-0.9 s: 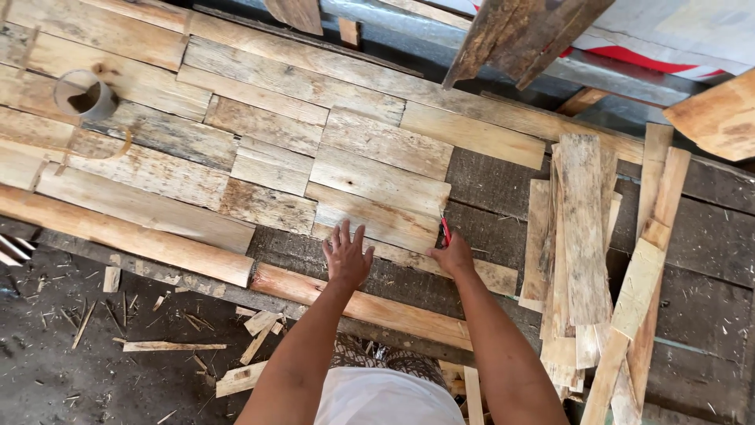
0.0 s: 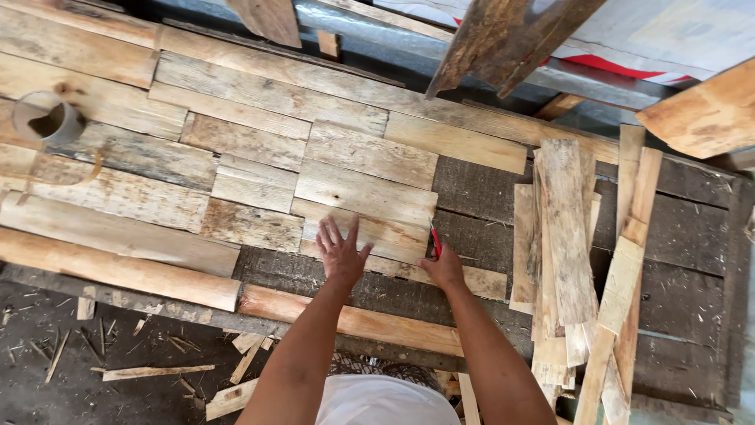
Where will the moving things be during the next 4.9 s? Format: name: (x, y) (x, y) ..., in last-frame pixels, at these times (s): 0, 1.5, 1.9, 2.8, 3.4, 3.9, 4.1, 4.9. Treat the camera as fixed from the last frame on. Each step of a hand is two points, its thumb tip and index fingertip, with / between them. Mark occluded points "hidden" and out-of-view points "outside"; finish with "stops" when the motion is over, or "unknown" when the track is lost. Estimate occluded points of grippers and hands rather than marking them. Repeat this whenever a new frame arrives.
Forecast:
red utility knife: (435, 243) (444, 239) (444, 243) (360, 273) (360, 272) (359, 271) (377, 280) (440, 246)
left hand: (373, 243)/(355, 213) (372, 246)/(356, 213) (371, 248)/(358, 214) (349, 239)/(351, 218) (347, 244)/(350, 216) (353, 245)/(351, 217) (356, 244)/(352, 218) (369, 246)/(352, 219)
right hand: (415, 261)/(435, 255) (426, 247)/(435, 247) (427, 250)/(436, 251) (364, 282)/(362, 266) (366, 283)/(362, 266) (365, 282)/(361, 267) (378, 288)/(379, 275) (422, 257)/(439, 259)

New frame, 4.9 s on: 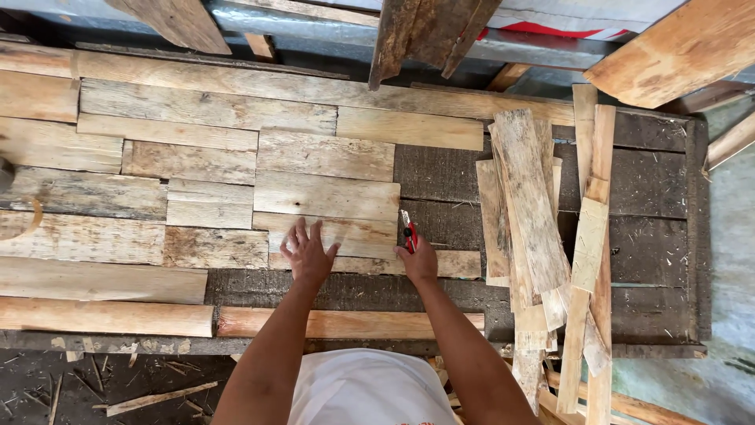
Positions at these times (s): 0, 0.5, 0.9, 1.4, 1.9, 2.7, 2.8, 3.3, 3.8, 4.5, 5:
red utility knife: (409, 234) (407, 233) (405, 250) (405, 254) (406, 253) (405, 231) (406, 230) (406, 216) (402, 214) (403, 212) (402, 226)
left hand: (337, 245)/(316, 221) (361, 257)/(320, 214) (361, 255)/(320, 213) (362, 255)/(321, 213) (361, 255)/(321, 213) (358, 241)/(317, 213) (357, 239)/(317, 212) stops
right hand: (393, 247)/(410, 247) (393, 247)/(409, 246) (398, 268)/(411, 248) (402, 274)/(411, 251) (402, 272)/(412, 251) (386, 250)/(409, 244) (387, 249)/(409, 244) (389, 228)/(399, 231) (389, 228)/(399, 229) (387, 227)/(404, 227) (386, 248)/(407, 237)

